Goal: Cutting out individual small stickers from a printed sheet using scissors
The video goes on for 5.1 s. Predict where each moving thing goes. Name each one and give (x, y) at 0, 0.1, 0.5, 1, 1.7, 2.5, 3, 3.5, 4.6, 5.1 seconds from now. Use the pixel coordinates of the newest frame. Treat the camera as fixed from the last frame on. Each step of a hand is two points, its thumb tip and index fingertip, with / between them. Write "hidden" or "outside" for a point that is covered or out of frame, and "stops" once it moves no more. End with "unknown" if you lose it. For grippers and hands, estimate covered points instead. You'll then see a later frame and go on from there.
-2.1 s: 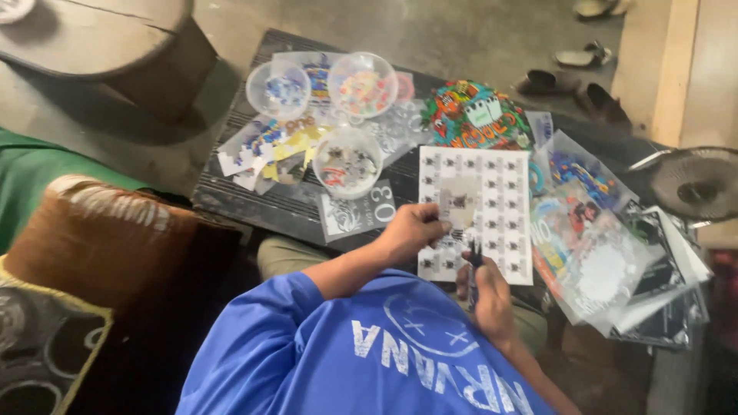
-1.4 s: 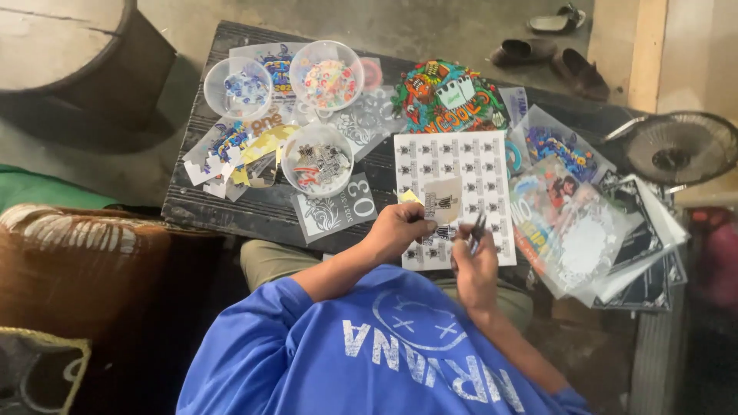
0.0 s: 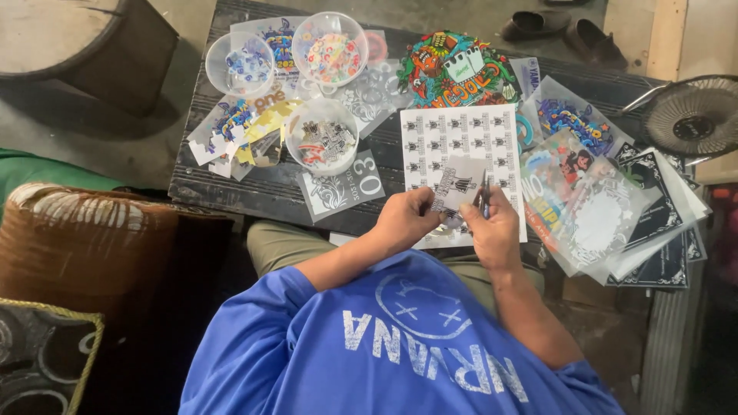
small scissors: (483, 198) (479, 204) (478, 190) (462, 186) (458, 196) (460, 198) (481, 190) (447, 233) stops
translucent sticker sheet with gold-backed edge: (459, 188) (454, 191) (450, 187) (443, 180) (440, 188) (440, 191) (435, 185) (441, 179) (452, 190) (454, 192)
left hand: (440, 217)/(431, 213) (452, 222)/(441, 212) (449, 212)/(446, 208) (433, 204)/(429, 207) (426, 209)/(417, 208) (419, 203)/(421, 200) (419, 198)/(421, 196) (430, 194)/(428, 195) (433, 205)/(434, 209) (432, 207)/(432, 210)
right hand: (461, 199)/(462, 200) (459, 203)/(460, 203) (463, 199)/(463, 205) (450, 196)/(447, 195) (444, 197)/(449, 200) (449, 201)/(452, 201) (480, 195)/(464, 191) (453, 227)/(433, 231) (452, 231)/(442, 234) (449, 231)/(441, 234)

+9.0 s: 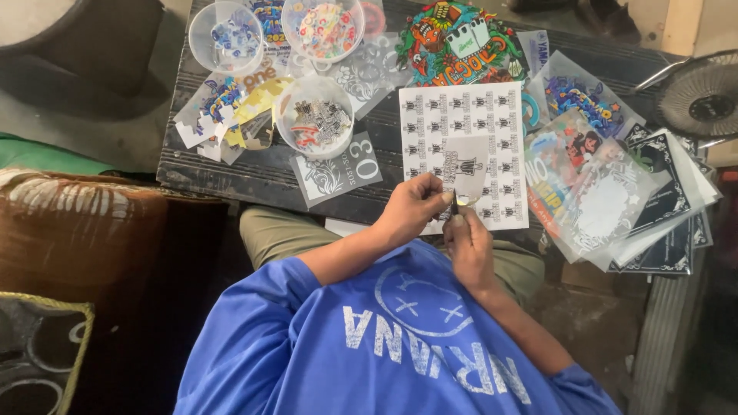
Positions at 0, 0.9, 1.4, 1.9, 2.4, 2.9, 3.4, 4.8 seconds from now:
translucent sticker sheet with gold-backed edge: (465, 169) (473, 177) (476, 186) (477, 194) (481, 191) (480, 193) (477, 198) (478, 202)

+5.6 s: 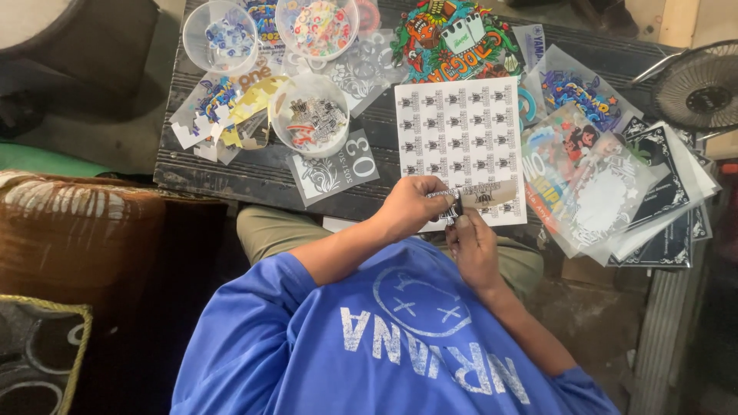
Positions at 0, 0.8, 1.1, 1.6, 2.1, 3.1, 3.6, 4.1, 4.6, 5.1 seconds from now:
small scissors: (458, 207) (456, 209) (457, 208) (461, 204) (470, 195) (473, 211) (491, 215) (441, 219) (474, 208) (448, 212)
translucent sticker sheet with gold-backed edge: (482, 195) (477, 203) (478, 201) (481, 191) (445, 204) (440, 186) (440, 186) (440, 186) (440, 186) (426, 200)
small black logo sticker: hidden hidden hidden (450, 196) (446, 180) hidden hidden hidden hidden hidden
left hand: (449, 202)/(451, 199) (439, 200)/(449, 195) (445, 201)/(449, 198) (456, 197)/(454, 200) (448, 172)/(448, 176) (359, 163)/(357, 161) (361, 189)/(361, 181) (360, 208)/(362, 201) (398, 206)/(400, 197) (423, 203)/(430, 195)
right hand: (463, 216)/(445, 230) (463, 217)/(446, 223) (464, 217)/(445, 224) (468, 211)/(448, 219) (472, 197)/(457, 199) (458, 217)/(460, 211) (482, 214)/(477, 218) (440, 229)/(443, 219) (463, 213)/(472, 210) (443, 214)/(445, 212)

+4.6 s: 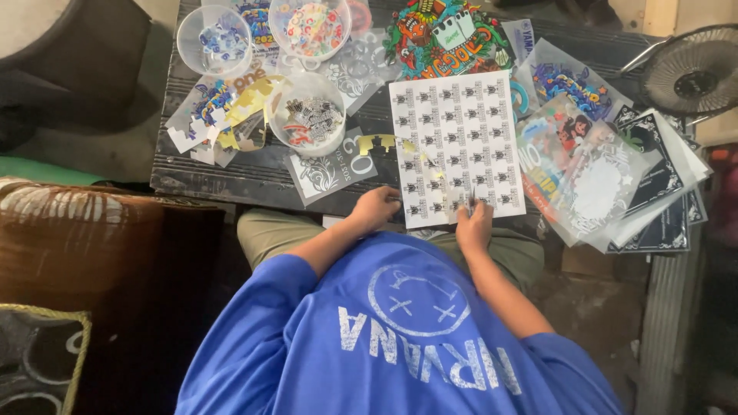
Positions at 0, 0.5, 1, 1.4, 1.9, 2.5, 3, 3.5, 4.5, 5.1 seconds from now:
small scissors: (472, 203) (446, 208) (476, 223) (444, 212) (429, 210) (442, 206) (459, 203) (473, 205) (452, 221) (443, 218)
translucent sticker sheet with gold-backed edge: (436, 181) (424, 196) (459, 188) (429, 193) (421, 206) (412, 208) (415, 196) (408, 170) (425, 180) (424, 178)
left hand: (396, 204)/(398, 195) (421, 200)/(428, 192) (434, 194)/(446, 164) (398, 207)/(406, 200) (407, 206)/(408, 197) (406, 198)/(407, 199) (402, 188)/(404, 186) (403, 175)/(404, 175) (414, 181)/(414, 173) (428, 184)/(429, 180)
right hand: (461, 208)/(470, 205) (442, 210)/(444, 208) (476, 207)/(464, 202) (437, 205)/(434, 194) (416, 211)/(419, 204) (432, 199)/(429, 204) (453, 192)/(445, 184) (468, 194)/(472, 180) (457, 212)/(438, 220) (448, 213)/(428, 225)

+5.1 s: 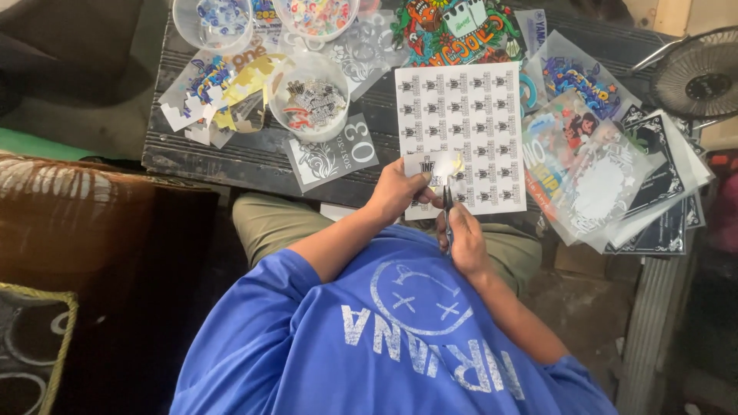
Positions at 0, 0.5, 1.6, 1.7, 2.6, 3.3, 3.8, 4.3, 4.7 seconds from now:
left hand: (434, 175)/(434, 171) (442, 190)/(440, 185) stops

